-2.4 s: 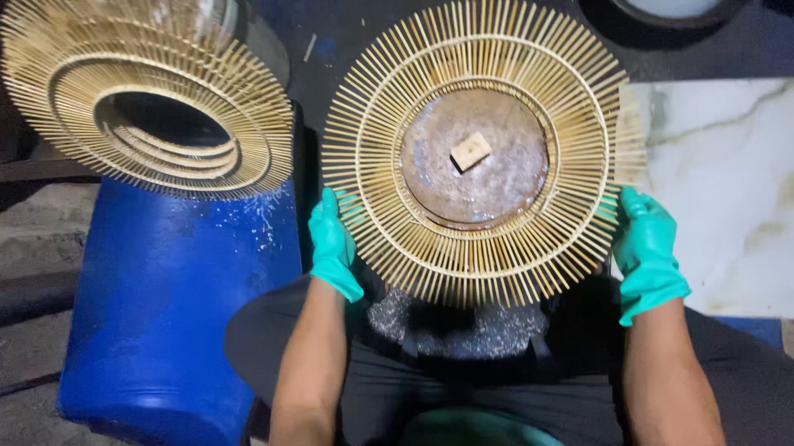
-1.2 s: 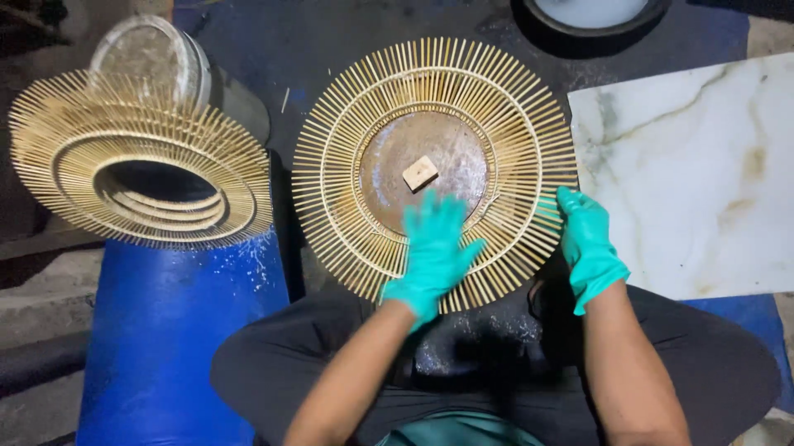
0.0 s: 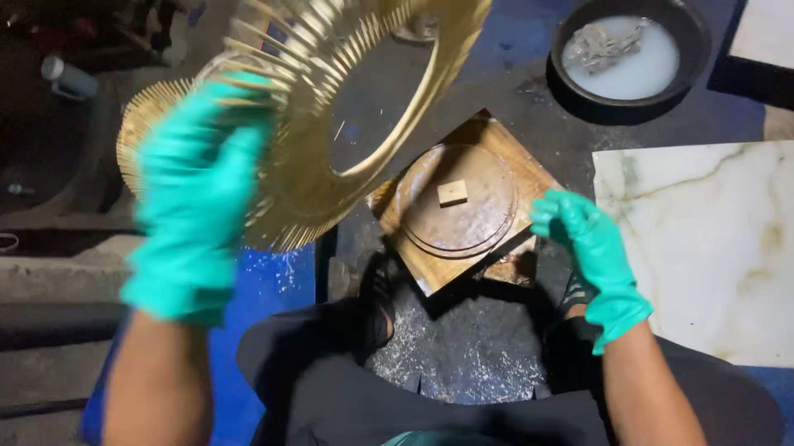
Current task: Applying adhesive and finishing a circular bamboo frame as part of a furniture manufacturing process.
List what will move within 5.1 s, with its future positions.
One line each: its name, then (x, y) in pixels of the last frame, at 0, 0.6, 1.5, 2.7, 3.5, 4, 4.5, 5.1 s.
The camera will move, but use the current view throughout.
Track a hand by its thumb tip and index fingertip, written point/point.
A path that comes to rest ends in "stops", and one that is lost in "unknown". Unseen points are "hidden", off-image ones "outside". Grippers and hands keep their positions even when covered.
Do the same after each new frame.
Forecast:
round bamboo spoke frame: (360, 87) (451, 175) (443, 175) (446, 156) (434, 168) (455, 167) (449, 181) (456, 192)
brown wooden disc with block: (455, 198) (455, 198) (455, 198) (448, 174) (433, 177) (451, 183) (442, 185) (438, 194)
left hand: (265, 126)/(258, 88) (331, 208)/(332, 202) (364, 205)/(335, 178) (411, 220)/(392, 161) (425, 224)/(393, 170) (421, 223)/(400, 167) (456, 184)/(441, 148) (455, 188)/(444, 177)
right hand: (567, 204)/(550, 196) (593, 195)/(596, 202) (557, 183)/(587, 167) (483, 190)/(506, 146) (497, 192)/(511, 155) (491, 213)/(510, 161) (551, 219)/(561, 216) (569, 227)/(556, 228)

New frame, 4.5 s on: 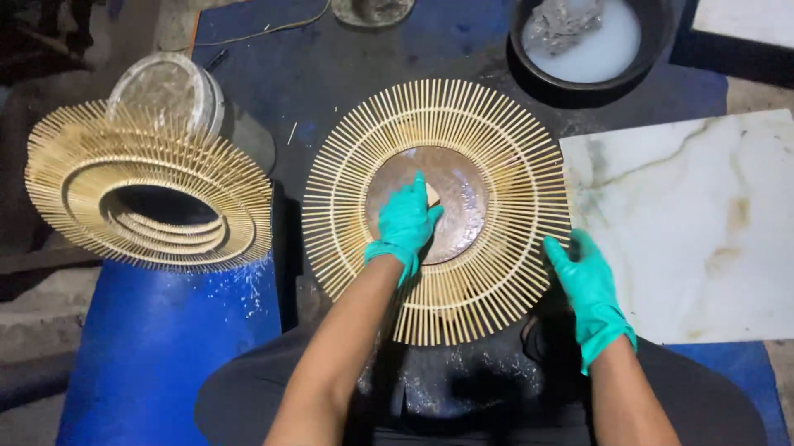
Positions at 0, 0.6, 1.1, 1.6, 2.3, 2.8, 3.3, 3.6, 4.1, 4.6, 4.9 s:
round bamboo spoke frame: (434, 209) (444, 217) (449, 216) (458, 214) (456, 215) (450, 192) (279, 163) (360, 198) (415, 213) (411, 209) (420, 209)
brown wooden disc with block: (427, 204) (428, 212) (438, 208) (443, 207) (443, 208) (420, 189) (316, 149) (397, 181) (416, 212) (412, 209) (420, 210)
left hand: (442, 213)/(422, 174) (441, 214)/(428, 203) (470, 208)/(442, 195) (465, 200)/(444, 190) (466, 203)/(447, 191) (439, 180)/(421, 164) (300, 182)/(299, 172) (258, 222)/(268, 213) (273, 233)/(292, 224) (289, 239)/(308, 232) (300, 241)/(315, 235)
right hand: (547, 244)/(557, 236) (566, 245)/(551, 245) (541, 243)/(526, 241) (541, 264)/(526, 260) (527, 233)/(513, 229) (514, 236)/(500, 231) (510, 222)/(497, 222) (526, 226)/(496, 232) (564, 202)/(559, 201) (549, 184)/(546, 190) (552, 180)/(551, 188)

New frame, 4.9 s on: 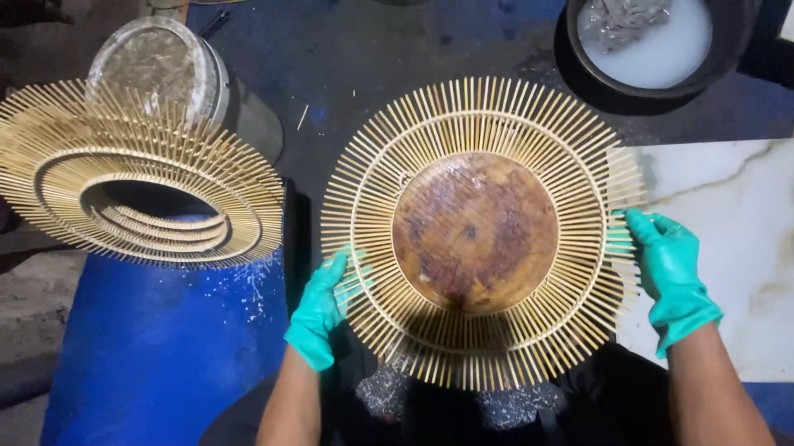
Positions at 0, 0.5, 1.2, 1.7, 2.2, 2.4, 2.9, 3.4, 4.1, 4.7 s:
round bamboo spoke frame: (478, 233) (484, 238) (497, 213) (501, 247) (510, 241) (500, 233) (500, 233) (492, 225) stops
brown wooden disc with block: (475, 233) (477, 235) (492, 207) (493, 236) (502, 234) (494, 227) (494, 227) (484, 222) stops
long dark metal blade: hidden hidden outside outside outside (659, 304) (782, 300) (710, 275) (669, 283) (672, 274)
thin bamboo stick: hidden hidden outside outside outside (646, 329) (666, 302) (698, 296) (660, 301) (664, 290)
left hand: (339, 257)/(354, 250) (391, 264)/(361, 236) (510, 258)/(493, 202) (502, 283)/(489, 235) (518, 276)/(508, 232) (557, 285)/(548, 255) (542, 277)/(544, 267) (496, 267)/(459, 207) (490, 273)/(470, 207) (486, 263)/(470, 200)
right hand: (630, 214)/(624, 221) (706, 253)/(706, 242) outside unknown

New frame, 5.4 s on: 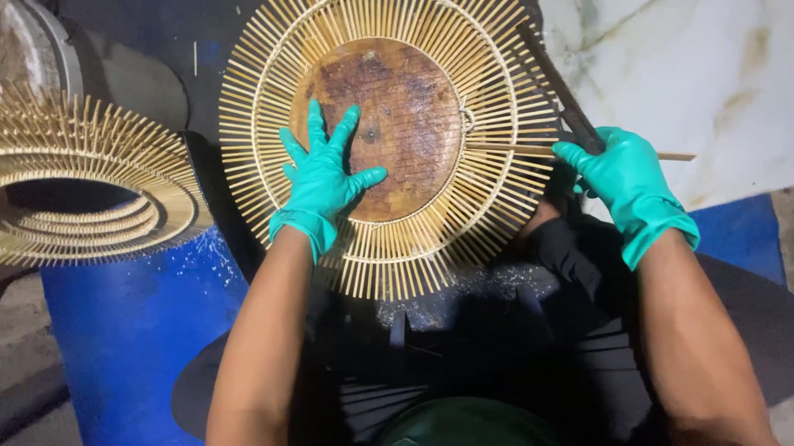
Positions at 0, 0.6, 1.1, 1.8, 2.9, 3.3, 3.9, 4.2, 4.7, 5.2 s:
round bamboo spoke frame: (385, 133) (389, 134) (387, 136) (392, 148) (384, 146) (379, 136) (382, 136) (375, 133) (381, 140) (387, 136)
brown wooden disc with block: (376, 130) (381, 134) (379, 138) (384, 149) (377, 148) (372, 136) (375, 136) (368, 134) (374, 142) (379, 139)
long dark metal blade: (582, 128) (540, 297) (552, 305) (552, 284) (546, 285) (622, 189) (569, 139) (562, 287) (546, 292) (549, 271)
thin bamboo stick: (579, 151) (534, 263) (554, 274) (556, 304) (566, 280) (579, 192) (565, 159) (546, 235) (524, 278) (555, 217)
left hand: (383, 182)/(356, 115) (402, 171)/(356, 116) (397, 180)/(357, 123) (392, 186)/(367, 120) (390, 185)/(369, 122) (386, 178)/(364, 124) (393, 184)/(361, 121) (392, 178)/(355, 119) (392, 181)/(358, 119) (382, 190)/(365, 124)
right hand: (559, 150)/(570, 156) (539, 282)/(503, 282) (560, 316)/(532, 276) (558, 266)/(522, 265) (553, 256)/(508, 255) (598, 193)/(577, 190) (538, 159)/(570, 166) (553, 237)/(528, 235) (538, 263)/(505, 261) (547, 264)/(517, 253)

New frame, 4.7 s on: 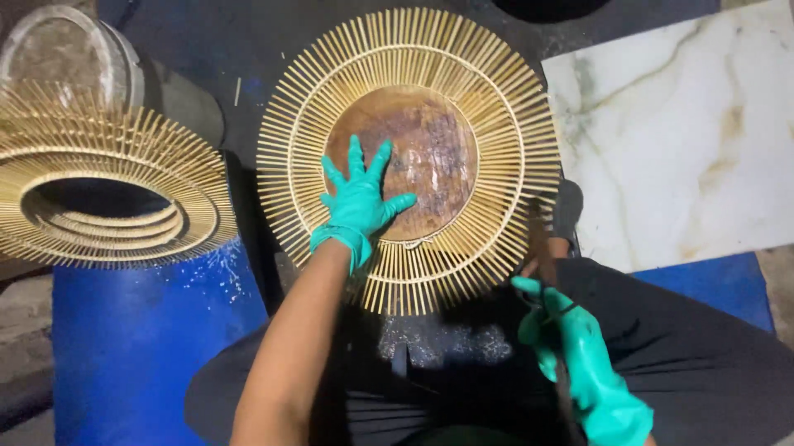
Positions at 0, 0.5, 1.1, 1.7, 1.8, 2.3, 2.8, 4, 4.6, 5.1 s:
brown wooden disc with block: (401, 164) (404, 162) (403, 157) (403, 153) (403, 150) (402, 153) stops
long dark metal blade: (553, 316) (557, 296) (615, 163) (592, 165) (601, 155) (589, 160) (658, 237) (617, 241) (586, 186) (639, 199)
thin bamboo stick: (533, 301) (564, 246) (597, 186) (587, 183) (598, 181) (585, 181) (557, 208) (535, 231) (571, 204) (578, 209)
left hand: (413, 201)/(387, 142) (403, 209)/(393, 148) (414, 193)/(379, 139) (409, 190)/(382, 130) (407, 191)/(384, 133) (411, 189)/(384, 132) (420, 184)/(379, 129) stops
right hand: (547, 287)/(515, 284) (556, 290)/(526, 278) (576, 177)/(596, 175) (559, 170)/(587, 182) (564, 168)/(594, 179) (558, 164)/(587, 179) (566, 214)/(557, 195) (542, 229)/(542, 221) (549, 199)/(566, 212) (570, 215)/(575, 220)

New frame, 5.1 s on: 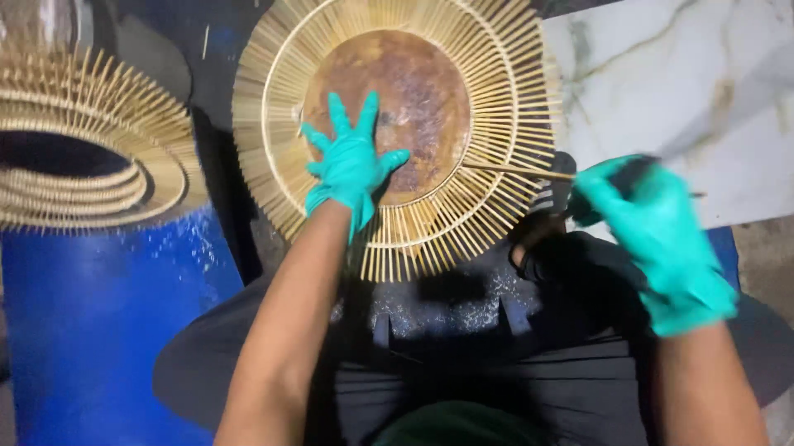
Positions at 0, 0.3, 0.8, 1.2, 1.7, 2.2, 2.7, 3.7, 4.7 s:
long dark metal blade: (645, 167) (599, 214) (616, 227) (657, 179) (600, 125) (641, 144) (633, 194) (650, 200) (593, 132)
thin bamboo stick: (581, 178) (517, 225) (518, 202) (545, 168) (586, 144) (604, 152) (522, 181) (545, 179) (579, 151)
left hand: (410, 156)/(372, 91) (407, 161)/(369, 93) (405, 162)/(371, 94) (399, 170)/(381, 104) (404, 166)/(376, 101) (397, 166)/(371, 101) (401, 168)/(372, 96) (394, 177)/(375, 106) (401, 176)/(378, 109)
right hand: (572, 184)/(576, 191) (518, 212)/(521, 204) (523, 202)/(518, 191) (552, 177)/(549, 168) (572, 138)/(589, 147) (588, 155)/(595, 160) (539, 188)/(532, 181) (553, 188)/(543, 180) (559, 147)/(572, 155)

